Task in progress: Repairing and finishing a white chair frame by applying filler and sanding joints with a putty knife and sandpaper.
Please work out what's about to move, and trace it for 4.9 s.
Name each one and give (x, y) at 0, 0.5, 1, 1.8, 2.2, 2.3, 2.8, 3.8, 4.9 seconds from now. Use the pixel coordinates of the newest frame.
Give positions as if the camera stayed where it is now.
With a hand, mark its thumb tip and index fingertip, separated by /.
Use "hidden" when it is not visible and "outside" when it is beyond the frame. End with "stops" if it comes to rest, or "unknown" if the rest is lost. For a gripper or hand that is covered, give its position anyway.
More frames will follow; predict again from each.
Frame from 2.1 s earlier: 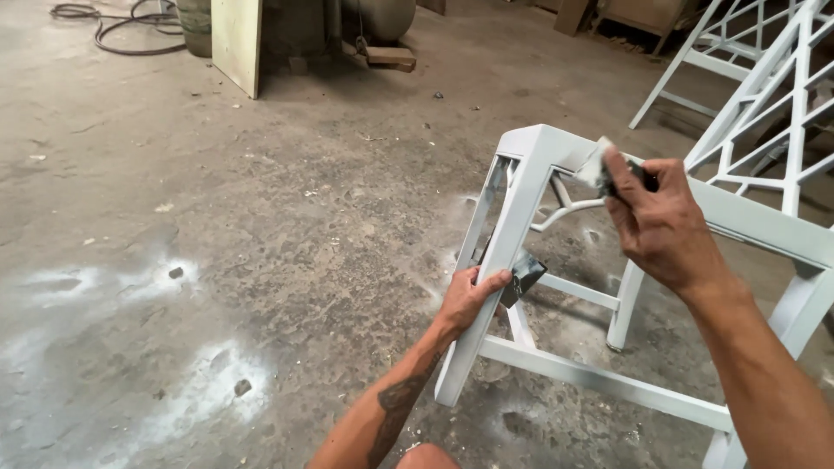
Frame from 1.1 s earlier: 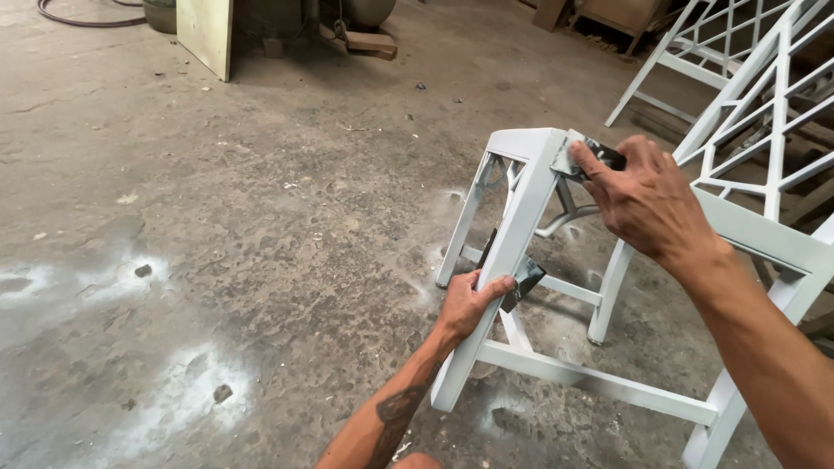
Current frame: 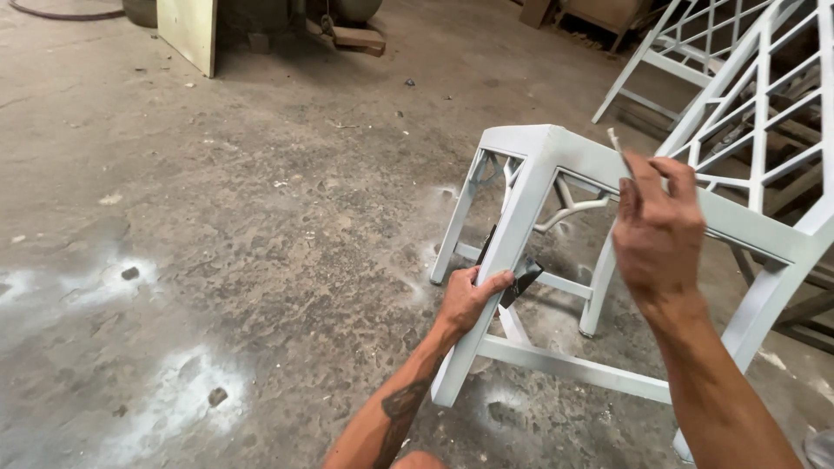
white lattice-back chair frame: (652, 189) (662, 196) (644, 188) (632, 181) (641, 183) (640, 183) (640, 178) (634, 176) (638, 182)
small putty knife with white-coated tip: (624, 160) (578, 160) (554, 154) (517, 227) (510, 253) (530, 253) (583, 242) (551, 225) (561, 183)
wide dark scraper loaded with filler: (519, 278) (520, 279) (517, 276) (486, 247) (488, 249) (514, 278) (486, 251) stops
right hand: (625, 181)/(624, 157) (582, 174)/(578, 152) (568, 184)/(552, 144) (527, 253)/(509, 220) (525, 284)/(505, 244) (552, 276)/(535, 244) (593, 257)/(568, 241) (554, 243)/(538, 216) (550, 204)/(548, 175)

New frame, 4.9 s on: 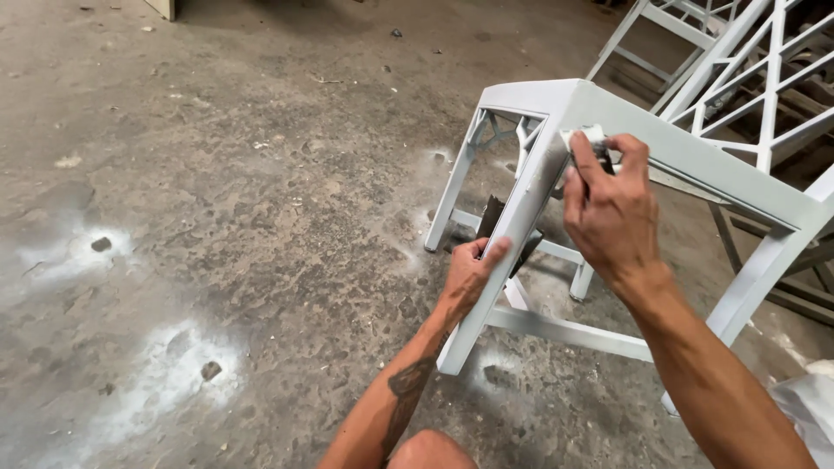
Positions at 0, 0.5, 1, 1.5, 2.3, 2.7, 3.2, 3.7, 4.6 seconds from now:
white lattice-back chair frame: (667, 149) (660, 145) (658, 141) (657, 135) (657, 139) (649, 139) stops
small putty knife with white-coated tip: (589, 149) (547, 202) (547, 247) (529, 248) (543, 228) (512, 277) (517, 275) (547, 255) (541, 266)
left hand: (512, 241)/(503, 262) (489, 235)/(487, 267) (490, 236)/(492, 261) (492, 236)/(505, 249) (492, 239)/(504, 248) (492, 241)/(503, 233) stops
right hand: (575, 172)/(575, 140) (528, 222)/(528, 192) (535, 273)/(535, 242) (531, 268)/(515, 243) (529, 250)/(525, 221) (500, 299)/(497, 268) (518, 291)/(501, 270) (534, 281)/(527, 253) (523, 289)/(525, 261)

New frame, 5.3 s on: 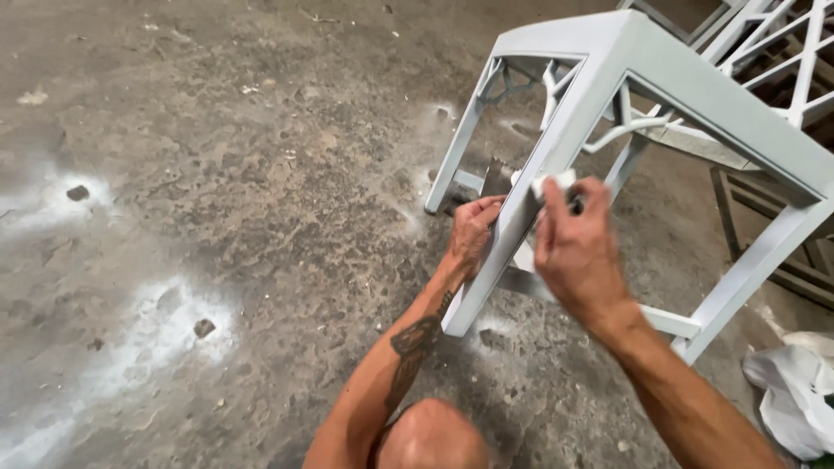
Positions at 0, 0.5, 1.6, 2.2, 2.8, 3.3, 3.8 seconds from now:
white lattice-back chair frame: (704, 89) (701, 96) (696, 94) (696, 103) (677, 125) (673, 112) (644, 185)
small putty knife with white-coated tip: (563, 191) (694, 109) (512, 237) (728, 66) (618, 25) (717, 227) (786, 367)
wide dark scraper loaded with filler: (499, 181) (499, 181) (496, 184) (499, 181) (479, 190) (498, 184) (528, 208)
left hand: (503, 205)/(515, 196) (502, 207)/(514, 200) (484, 197)/(507, 196) (478, 191)/(506, 201) (481, 205)/(496, 209) (497, 213)/(496, 212) (500, 213)/(508, 223)
right hand: (542, 219)/(543, 187) (703, 121)/(696, 121) (525, 252)/(527, 259) (748, 70)/(758, 60) (665, 34)/(664, 25) (707, 258)/(704, 255) (766, 363)/(762, 364)

